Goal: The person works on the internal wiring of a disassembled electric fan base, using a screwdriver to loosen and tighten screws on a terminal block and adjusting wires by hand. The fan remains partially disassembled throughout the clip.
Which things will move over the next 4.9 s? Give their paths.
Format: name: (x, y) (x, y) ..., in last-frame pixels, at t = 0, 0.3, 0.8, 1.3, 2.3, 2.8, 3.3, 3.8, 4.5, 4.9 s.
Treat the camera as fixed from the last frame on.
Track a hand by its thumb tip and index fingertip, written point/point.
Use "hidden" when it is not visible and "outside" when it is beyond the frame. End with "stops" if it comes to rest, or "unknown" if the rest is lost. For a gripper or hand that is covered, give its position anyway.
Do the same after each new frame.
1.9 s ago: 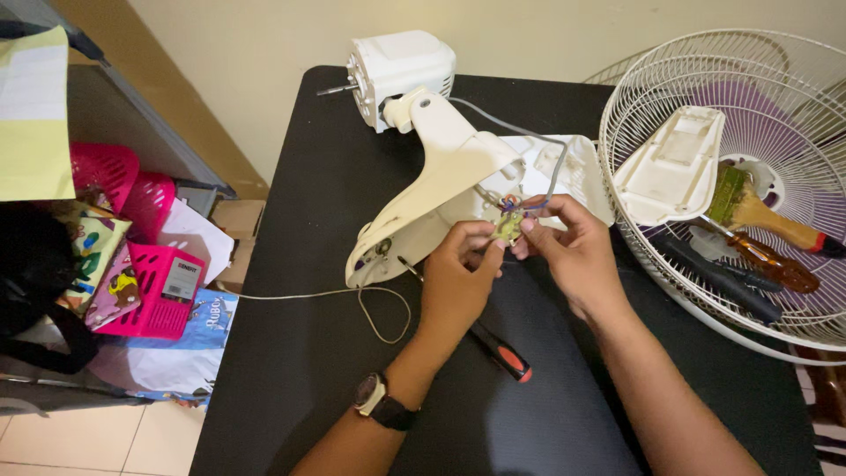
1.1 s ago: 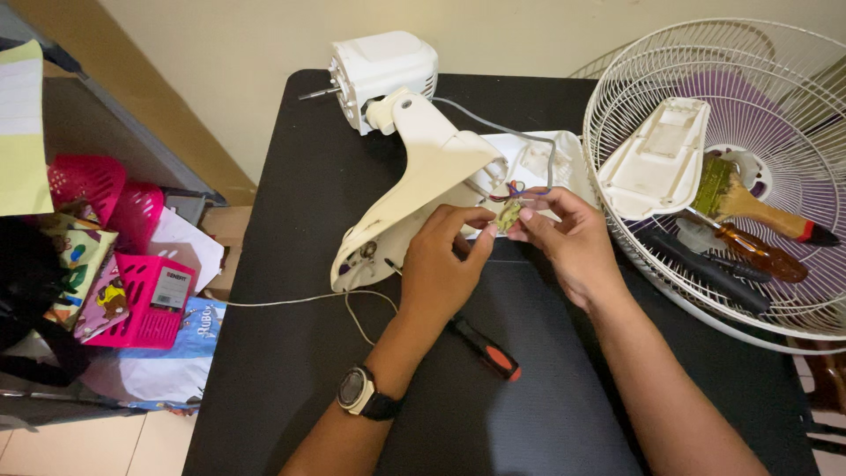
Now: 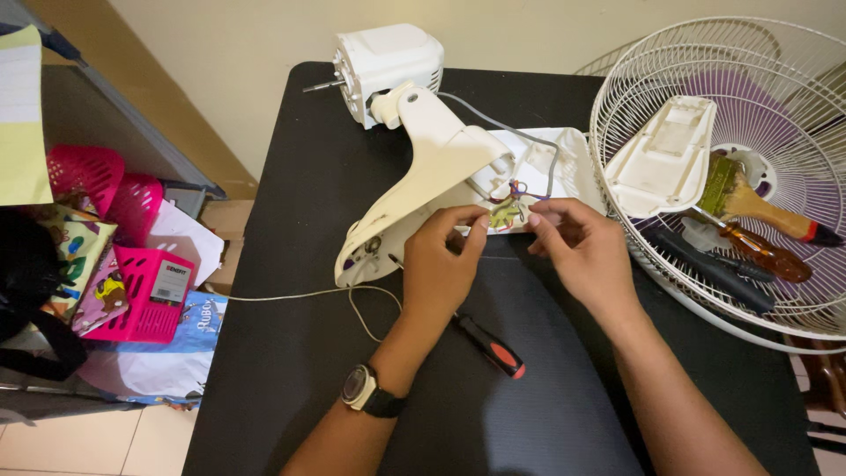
small circuit board with coloured wires: (506, 216) (509, 218) (511, 217) (515, 222) (510, 232) stops
black and red screwdriver: (473, 332) (473, 332) (473, 332) (473, 332) (473, 332) (473, 332) (466, 329) (461, 344) (437, 336) (435, 335)
left hand: (485, 220)/(483, 212) (495, 232)/(492, 222) (494, 233)/(492, 221) (500, 245)/(502, 228) (504, 260)/(499, 236) (468, 275)/(471, 260) (398, 318)/(399, 300) (322, 295)/(307, 260) (330, 285)/(325, 245) (330, 282)/(326, 242)
right hand: (535, 222)/(531, 209) (540, 222)/(528, 221) (542, 226)/(531, 218) (544, 233)/(527, 228) (538, 255)/(522, 246) (515, 285)/(507, 275) (471, 350)/(473, 316) (460, 365)/(465, 326) (437, 357)/(440, 318) (436, 356)/(437, 317)

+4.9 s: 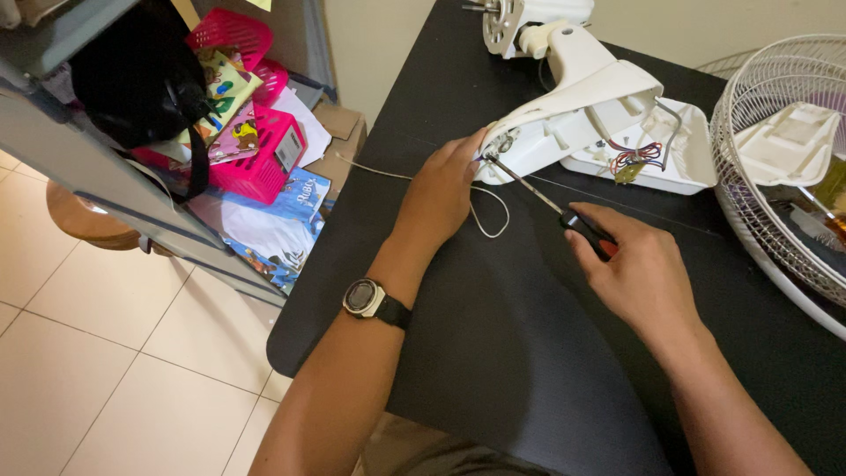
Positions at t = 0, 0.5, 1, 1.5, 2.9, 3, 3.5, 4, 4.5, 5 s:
left hand: (476, 162)/(482, 127) (476, 165)/(483, 129) (468, 174)/(483, 129) (471, 177)/(491, 128) (485, 174)/(490, 130) (486, 177)/(490, 131) (482, 183)/(487, 133) stops
right hand: (570, 234)/(575, 205) (574, 230)/(576, 209) (567, 229)/(575, 200) (577, 211)/(606, 206) (561, 225)/(583, 223) (565, 230)/(589, 220) (569, 225)/(602, 228) (572, 225)/(600, 225) (571, 227)/(585, 208) (581, 226)/(582, 212)

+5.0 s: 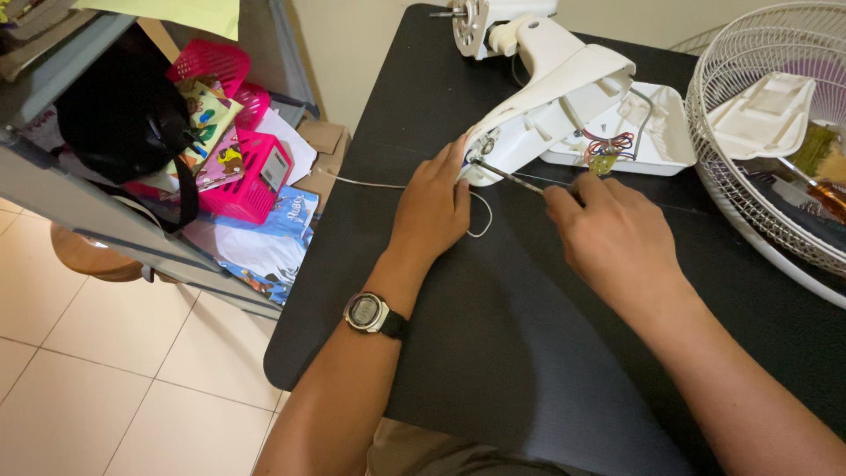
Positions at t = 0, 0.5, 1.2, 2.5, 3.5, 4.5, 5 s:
black and red screwdriver: (551, 196) (561, 191) (555, 192) (558, 207) (558, 191) (557, 202) (580, 219)
left hand: (463, 183)/(460, 135) (463, 184)/(461, 133) (464, 183)/(460, 132) (478, 234)/(447, 154) (476, 233)/(449, 154) stops
right hand: (558, 215)/(558, 201) (564, 205)/(575, 197) (580, 217)/(553, 185) (563, 231)/(556, 183) (561, 210)/(561, 182) (550, 214)/(566, 194) (577, 227)/(586, 209)

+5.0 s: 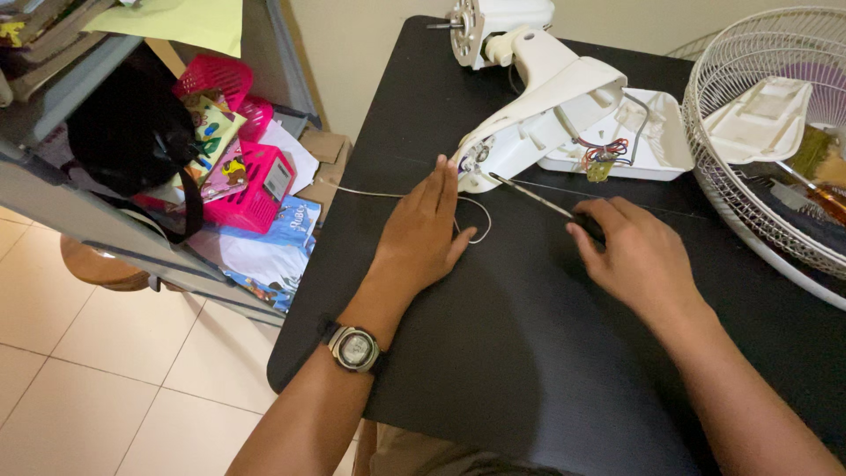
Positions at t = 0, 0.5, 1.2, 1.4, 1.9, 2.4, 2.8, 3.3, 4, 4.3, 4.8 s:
small circuit board with coloured wires: (599, 169) (599, 169) (599, 169) (599, 169) (599, 169) (599, 169) (608, 147) (608, 169) stops
black and red screwdriver: (579, 221) (560, 221) (579, 224) stops
left hand: (470, 232)/(447, 162) (464, 215)/(446, 157) (449, 204)/(443, 159) (450, 205)/(443, 157) (455, 201)/(452, 148) (564, 198)/(588, 157) (612, 171)/(641, 126) (600, 167)/(623, 128) (592, 161)/(610, 128) (572, 159)/(588, 128) (466, 160)/(480, 125)
right hand: (575, 229)/(584, 211) (549, 228)/(555, 206) (467, 174)/(470, 160) (467, 170)/(469, 158) (493, 174)/(492, 164) (637, 164)/(640, 149) (671, 151)/(674, 144) (654, 144)/(652, 144) (662, 124)/(664, 112) (645, 130)/(644, 114) (532, 164)/(530, 147)

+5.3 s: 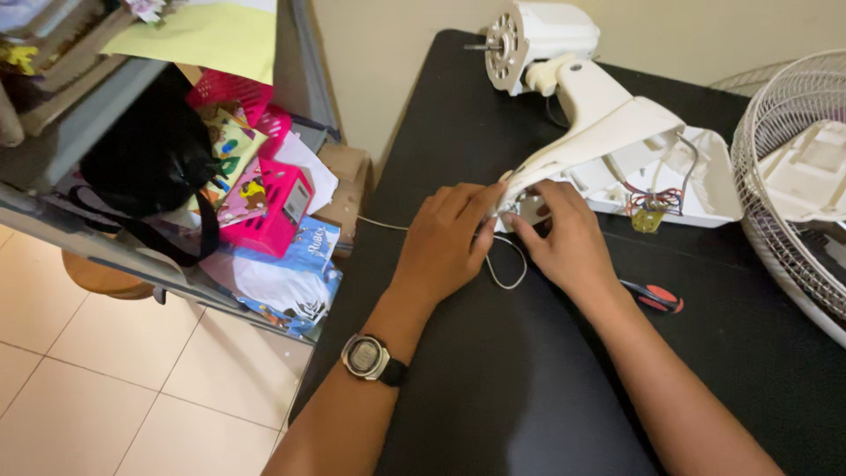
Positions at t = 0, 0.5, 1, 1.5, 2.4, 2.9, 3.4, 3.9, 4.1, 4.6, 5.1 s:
right hand: (513, 220)/(530, 184) (514, 214)/(530, 186) (519, 210)/(533, 185) (521, 212)/(534, 185) (523, 211)/(535, 184) (525, 212)/(535, 183) (526, 213)/(538, 183) (532, 203)/(551, 171) (516, 215)/(540, 177) (508, 212)/(534, 183) (506, 219)/(534, 184)

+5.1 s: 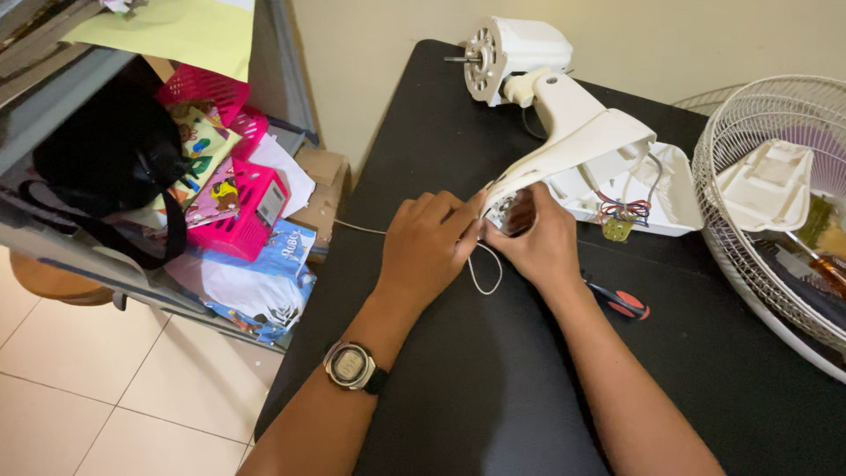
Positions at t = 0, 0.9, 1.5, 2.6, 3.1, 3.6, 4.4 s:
small metal spring ring: (504, 209) (505, 207) (501, 206) (521, 222) (544, 237) hidden hidden
right hand: (485, 226)/(513, 192) (505, 217)/(512, 197) (503, 210)/(504, 198) (527, 223)/(533, 216) (551, 240)/(553, 231) (526, 227)/(530, 218) (499, 210)/(503, 199)

